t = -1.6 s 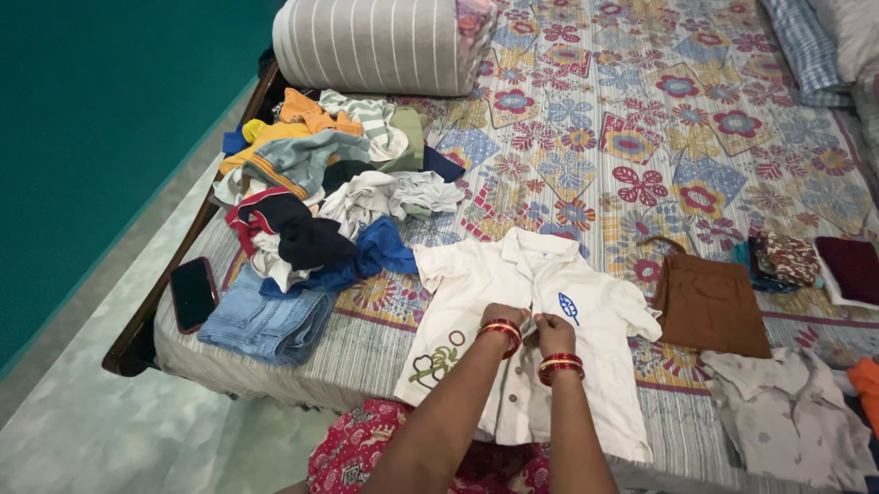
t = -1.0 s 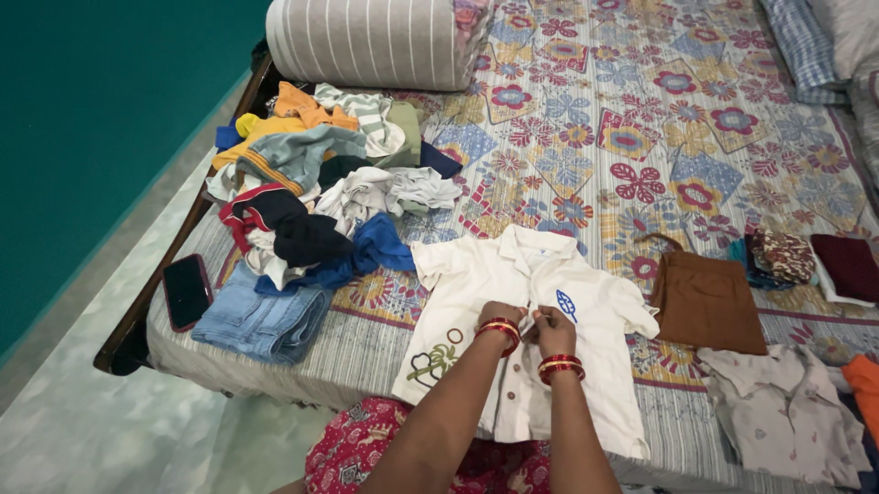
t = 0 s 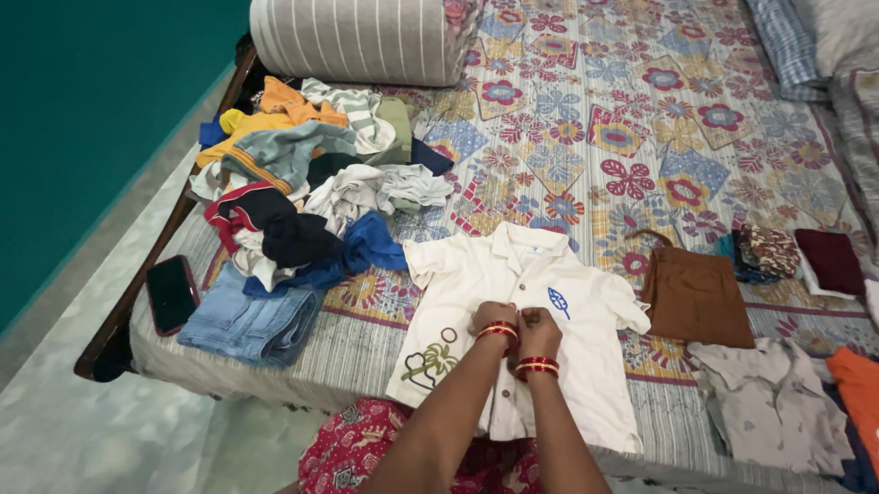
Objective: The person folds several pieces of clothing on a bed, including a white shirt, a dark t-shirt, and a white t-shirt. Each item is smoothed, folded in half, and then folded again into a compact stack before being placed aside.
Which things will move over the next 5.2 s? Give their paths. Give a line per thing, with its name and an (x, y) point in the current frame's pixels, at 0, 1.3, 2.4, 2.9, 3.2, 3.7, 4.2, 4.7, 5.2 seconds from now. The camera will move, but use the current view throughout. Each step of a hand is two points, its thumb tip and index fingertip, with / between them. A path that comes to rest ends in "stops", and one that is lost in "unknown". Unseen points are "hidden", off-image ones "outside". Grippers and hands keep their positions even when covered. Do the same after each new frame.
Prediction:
white embroidered button-up shirt: (519, 333) (520, 333) (516, 335) (540, 324) (540, 272) (511, 294) (503, 322) (505, 321) (510, 313)
left hand: (511, 303)/(505, 311) (512, 303)/(508, 311) (438, 355)/(425, 346) (396, 234)/(406, 235) (424, 163)/(429, 169) (419, 289)/(417, 289) (369, 343)/(366, 336) (447, 316)/(428, 282) (395, 270)/(396, 238)
right hand: (521, 313)/(526, 311) (527, 309)/(523, 317) (602, 391)/(631, 389) (735, 312)/(722, 321) (698, 239)/(703, 239) (621, 340)/(634, 338) (625, 394)/(640, 385) (540, 327)/(570, 306) (573, 324)/(588, 304)

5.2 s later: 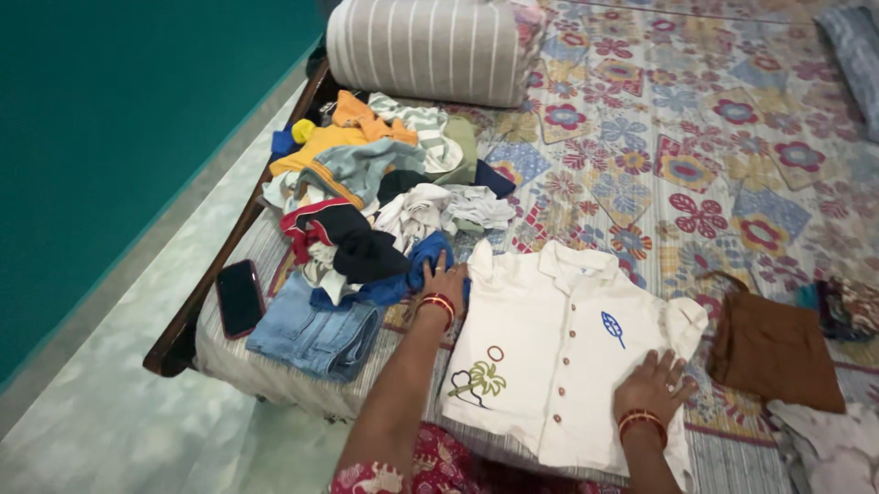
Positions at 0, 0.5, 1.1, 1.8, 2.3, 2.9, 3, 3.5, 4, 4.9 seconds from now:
left hand: (458, 295)/(461, 263) (464, 268)/(457, 266) (448, 244)/(448, 232) (513, 251)/(513, 252) (543, 305)/(530, 269) (483, 369)/(455, 353) (485, 379)/(461, 360) (466, 394)/(457, 400) (470, 393)/(467, 387) (461, 396)/(456, 385)
right hand: (640, 371)/(658, 352) (641, 373)/(657, 352) (642, 371)/(657, 352) (644, 372)/(659, 354) (644, 371)/(659, 352) (643, 386)/(661, 366) (645, 400)/(679, 388) (679, 454)/(691, 436) (531, 465)/(541, 446) (545, 461)/(542, 443)

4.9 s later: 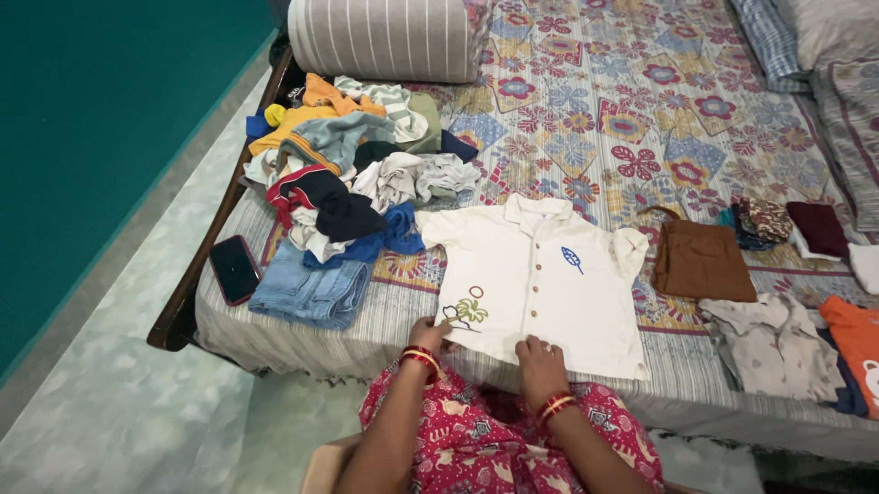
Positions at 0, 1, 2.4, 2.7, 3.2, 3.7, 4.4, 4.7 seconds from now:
white embroidered button-up shirt: (536, 285) (538, 284) (524, 269) (526, 274) (532, 279) (537, 285) (530, 278) (533, 277)
left hand: (448, 327)/(442, 321) (504, 367)/(507, 354) (546, 298)/(539, 269) stops
right hand: (525, 364)/(521, 349) (547, 340)/(546, 334) (555, 202)/(556, 193) (537, 202)/(535, 198) (599, 224)/(629, 213) (677, 243)/(681, 237) (575, 211)/(570, 198) (597, 220)/(587, 211)

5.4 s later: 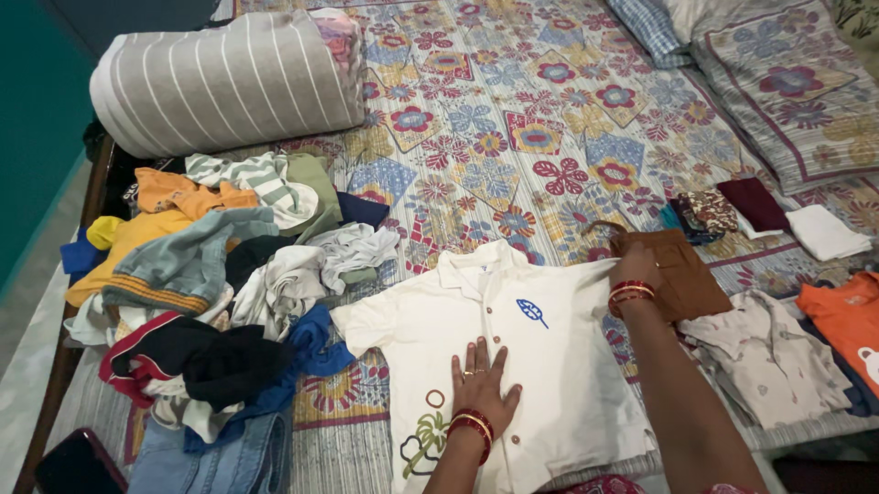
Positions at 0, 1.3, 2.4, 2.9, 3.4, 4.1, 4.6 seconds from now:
white embroidered button-up shirt: (500, 360) (498, 365) (508, 373) (504, 361) (508, 360) (546, 322) (626, 370)
left hand: (518, 390)/(501, 348) (522, 393)/(502, 349) (534, 378)/(530, 355) (564, 272)/(565, 260) (558, 267)/(542, 259) (424, 211)/(412, 219) (445, 236)/(430, 245)
right hand: (624, 259)/(630, 253) (532, 356)/(556, 317) (620, 414)/(618, 391) (626, 398)/(626, 410) (627, 392)/(635, 400) (713, 278)/(713, 265) (835, 252)/(834, 232)

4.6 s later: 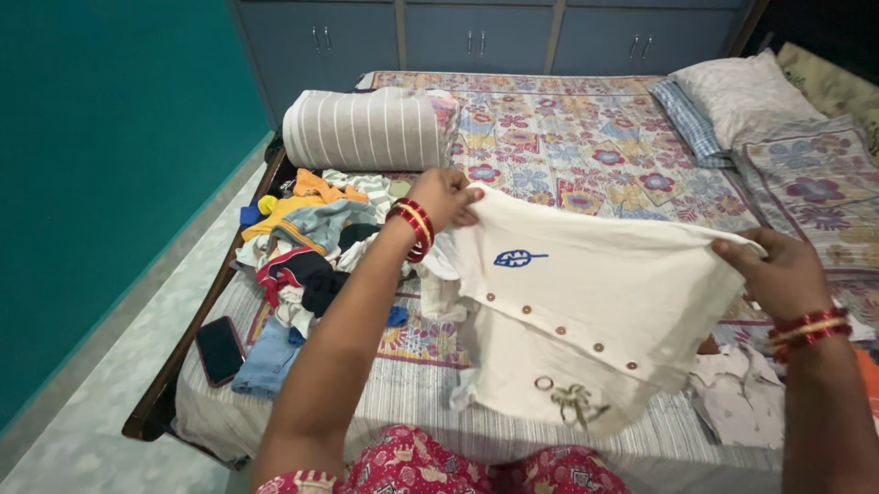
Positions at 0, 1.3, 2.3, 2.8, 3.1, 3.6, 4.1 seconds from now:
white embroidered button-up shirt: (577, 302) (519, 340) (513, 340) (513, 337) (516, 344) (516, 351) (513, 343)
left hand: (480, 194)/(472, 202) (458, 417)/(454, 404) (437, 338)/(415, 337) (455, 382)/(430, 375) (460, 393)/(435, 376) (442, 395)/(428, 378) (456, 334)/(462, 324)
right hand: (719, 247)/(732, 243) (623, 423)/(613, 411) (602, 388)/(610, 372) (603, 406)/(634, 389) (608, 413)/(621, 393) (611, 431)/(614, 425) (590, 330)/(601, 336)

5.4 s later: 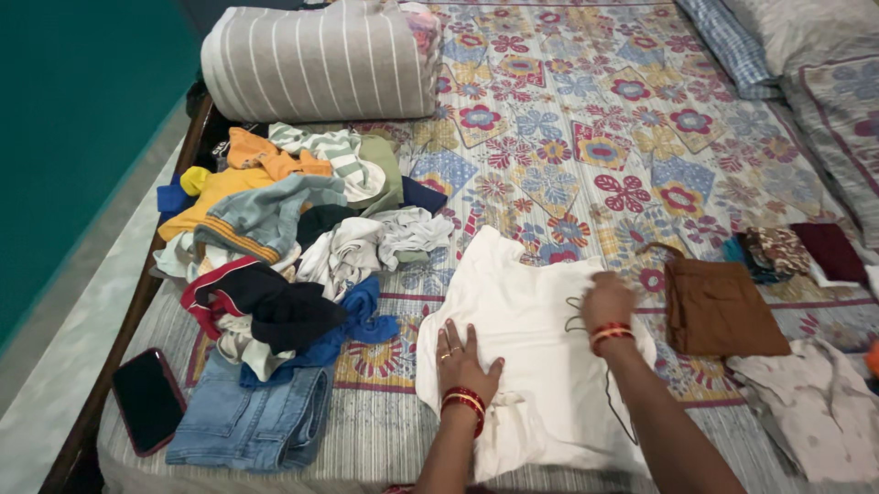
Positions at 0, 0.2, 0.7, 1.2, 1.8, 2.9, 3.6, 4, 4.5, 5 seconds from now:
white embroidered button-up shirt: (536, 357) (538, 354) (539, 351) (534, 347) (535, 350) (528, 352) (546, 359) (552, 369) stops
left hand: (502, 361)/(468, 324) (501, 361)/(468, 324) (496, 352)/(470, 319) (498, 346)/(470, 315) (488, 344)/(469, 315) (483, 352)/(470, 322) (499, 396)/(490, 377) (503, 446)/(479, 408) (493, 437)/(480, 434) (487, 422)/(492, 415)
right hand: (589, 287)/(592, 279) (493, 275)/(481, 263) (453, 266)/(449, 260) (575, 267)/(571, 250) (495, 313)/(501, 286) (600, 342)/(643, 320) (655, 408)/(673, 401) (696, 465)/(698, 457) (677, 478)/(697, 480) (579, 417)/(570, 405)

